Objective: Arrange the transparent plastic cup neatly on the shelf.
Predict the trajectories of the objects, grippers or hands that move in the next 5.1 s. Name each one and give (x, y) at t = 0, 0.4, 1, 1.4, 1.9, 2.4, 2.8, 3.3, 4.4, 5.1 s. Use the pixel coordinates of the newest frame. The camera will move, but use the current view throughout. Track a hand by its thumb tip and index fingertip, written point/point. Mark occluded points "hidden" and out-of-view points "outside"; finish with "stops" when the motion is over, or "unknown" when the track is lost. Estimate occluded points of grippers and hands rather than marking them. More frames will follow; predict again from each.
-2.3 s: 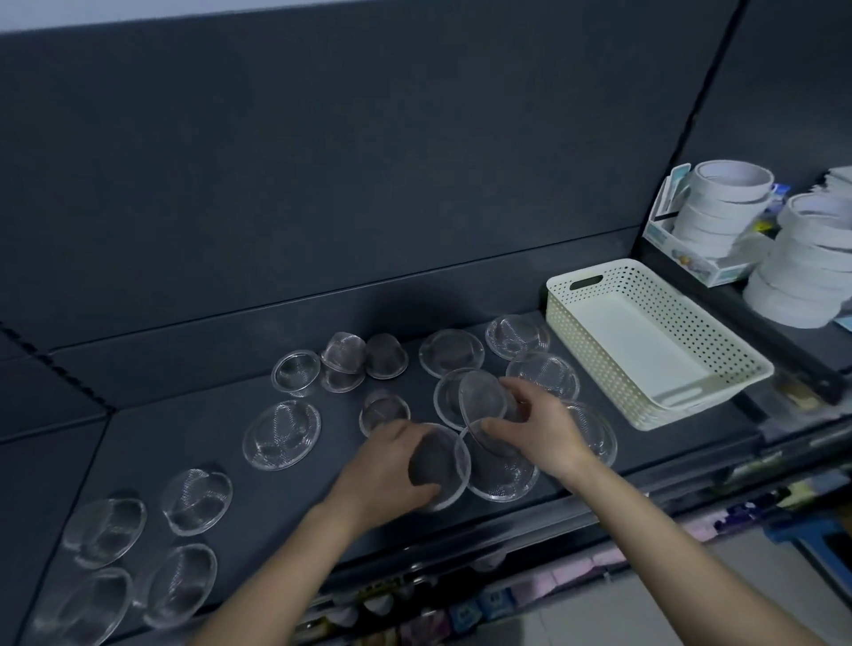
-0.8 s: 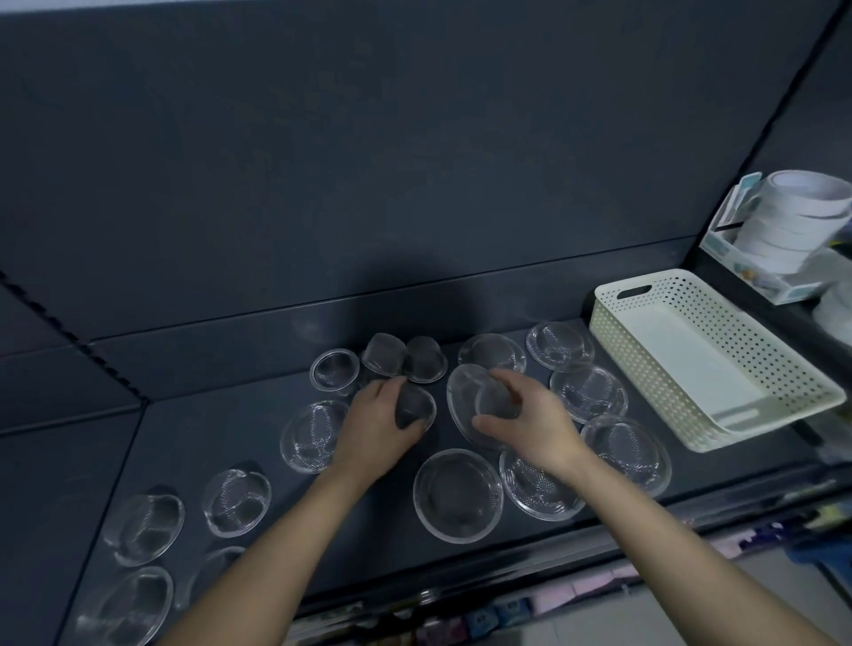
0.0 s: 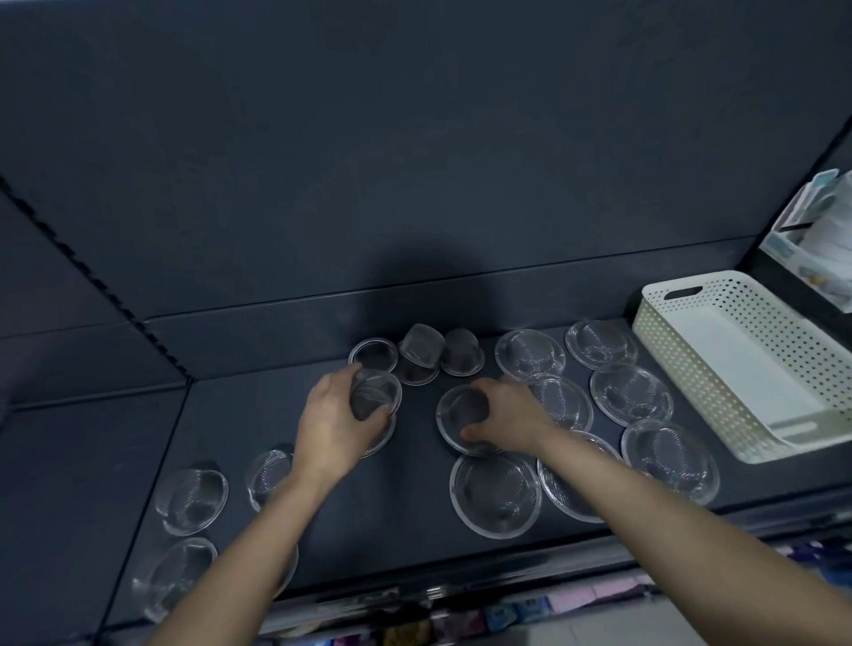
clear wide-rimmed cup: (374, 433) (374, 433) (374, 433) (374, 433) (374, 433) (374, 433) (374, 433) (363, 423) (244, 381) (283, 364)
small clear plastic cup: (375, 394) (349, 392) (274, 387) (231, 388) (212, 395) stops
small clear plastic cup: (422, 345) (422, 345) (418, 343) (367, 335) (284, 387) (277, 385) stops
small clear plastic cup: (373, 357) (373, 357) (373, 357) (373, 357) (373, 357) (373, 357) (367, 361) (392, 375) (346, 393) (340, 380)
left hand: (384, 405)/(359, 366) (358, 402)/(332, 362) (281, 394)/(261, 356) (239, 397)/(217, 374) (215, 403)/(203, 373) (215, 402)/(200, 367) (273, 390)/(273, 372) (363, 443)/(365, 385) (256, 400)/(225, 362) (291, 383)/(264, 340)
right hand: (458, 435)/(471, 394) (440, 417)/(454, 376) (404, 347)/(423, 331) (359, 352)/(370, 315) (267, 396)/(283, 359) (267, 393)/(279, 352) (364, 384)/(360, 371) (405, 366)/(392, 365) (337, 406)/(353, 368) (407, 366)/(432, 337)

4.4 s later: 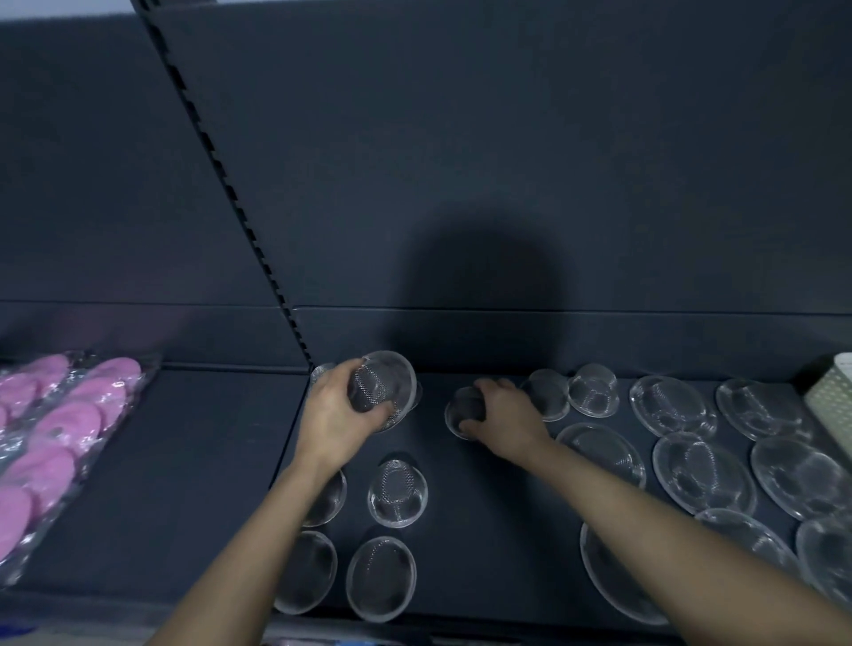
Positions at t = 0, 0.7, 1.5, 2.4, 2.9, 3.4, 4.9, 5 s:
medium clear shallow cup: (602, 458) (602, 458) (602, 458) (603, 465) (596, 472) (600, 474) (611, 476) (611, 475)
clear wide-rimmed cup: (382, 386) (421, 377) (425, 391) (587, 404) stops
small clear plastic cup: (466, 413) (458, 397) stops
small clear plastic cup: (547, 394) (544, 394) (473, 494) (475, 519) stops
small clear plastic cup: (594, 390) (592, 379) (491, 442) (493, 462) stops
left hand: (389, 407)/(363, 363) (426, 397)/(404, 347) (431, 410)/(408, 359) (594, 419)/(582, 374) (596, 419)/(588, 379) (576, 423)/(574, 393) (614, 494)/(600, 431) (614, 495)/(600, 430)
right hand: (460, 426)/(476, 387) (538, 397)/(565, 370) (480, 503)/(470, 457) (612, 470)/(613, 439) (604, 485)/(618, 451) (612, 491)/(619, 446) (624, 576)/(632, 514) (621, 578)/(631, 508)

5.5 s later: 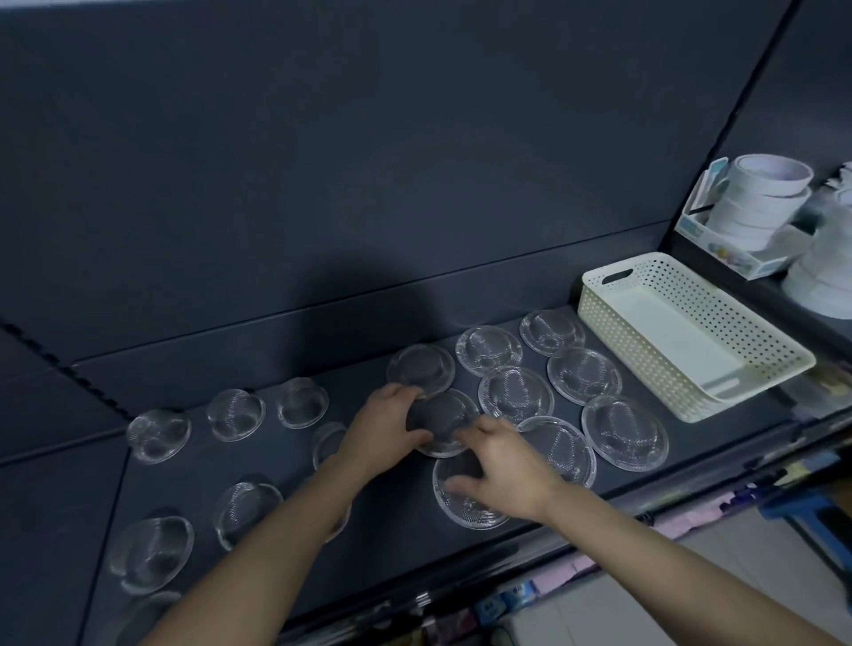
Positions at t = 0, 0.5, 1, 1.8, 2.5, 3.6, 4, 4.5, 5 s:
small clear plastic cup: (333, 519) (333, 519) (316, 529) (336, 520) (336, 520) (320, 520) (316, 522) stops
small clear plastic cup: (333, 448) (336, 453) (313, 460) (305, 459) (304, 438) (307, 444) stops
small clear plastic cup: (248, 513) (248, 513) (248, 513) (243, 510) (239, 463) (233, 470) stops
small clear plastic cup: (152, 553) (152, 553) (152, 553) (152, 553) (152, 553) (159, 516) (156, 498) stops
clear plastic cup: (149, 618) (149, 618) (149, 618) (149, 618) (149, 618) (149, 618) (149, 618) (147, 638) (153, 592)
clear plastic cup: (244, 603) (244, 603) (244, 603) (244, 603) (244, 603) (244, 603) (244, 603) (241, 603) (233, 568)
left hand: (431, 432)/(421, 386) (329, 457)/(335, 423) (303, 470)/(311, 428) (244, 523)/(255, 471) (238, 475)/(233, 430) (161, 530)/(159, 478) (158, 510)/(149, 462) outside/(170, 591) (146, 615)/(163, 553)
right hand: (440, 480)/(447, 426) (349, 513)/(342, 469) (316, 537)/(310, 494) (306, 473)/(288, 432) (299, 452)/(294, 405) (300, 525)/(293, 493) (299, 528)/(300, 502) (212, 640)/(202, 563) (210, 603)/(209, 522)

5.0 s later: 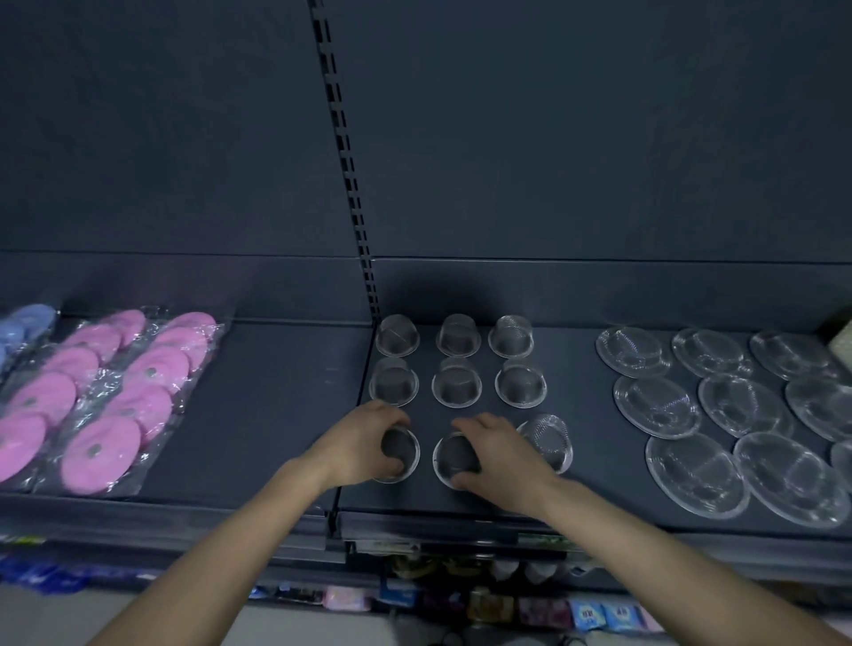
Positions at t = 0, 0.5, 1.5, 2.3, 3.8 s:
large clear shallow cup: (696, 473) (696, 473) (696, 473) (684, 473) (667, 471)
small clear plastic cup: (546, 444) (541, 446) (530, 460) (546, 452) (546, 452)
left hand: (403, 463)/(412, 424) (464, 473)/(461, 406) (471, 470)/(470, 413) (582, 444)/(571, 399) (606, 431)/(632, 408)
right hand: (450, 475)/(449, 413) (527, 457)/(526, 396) (523, 470)/(523, 414) (655, 459)/(664, 423) (670, 477)/(680, 435)

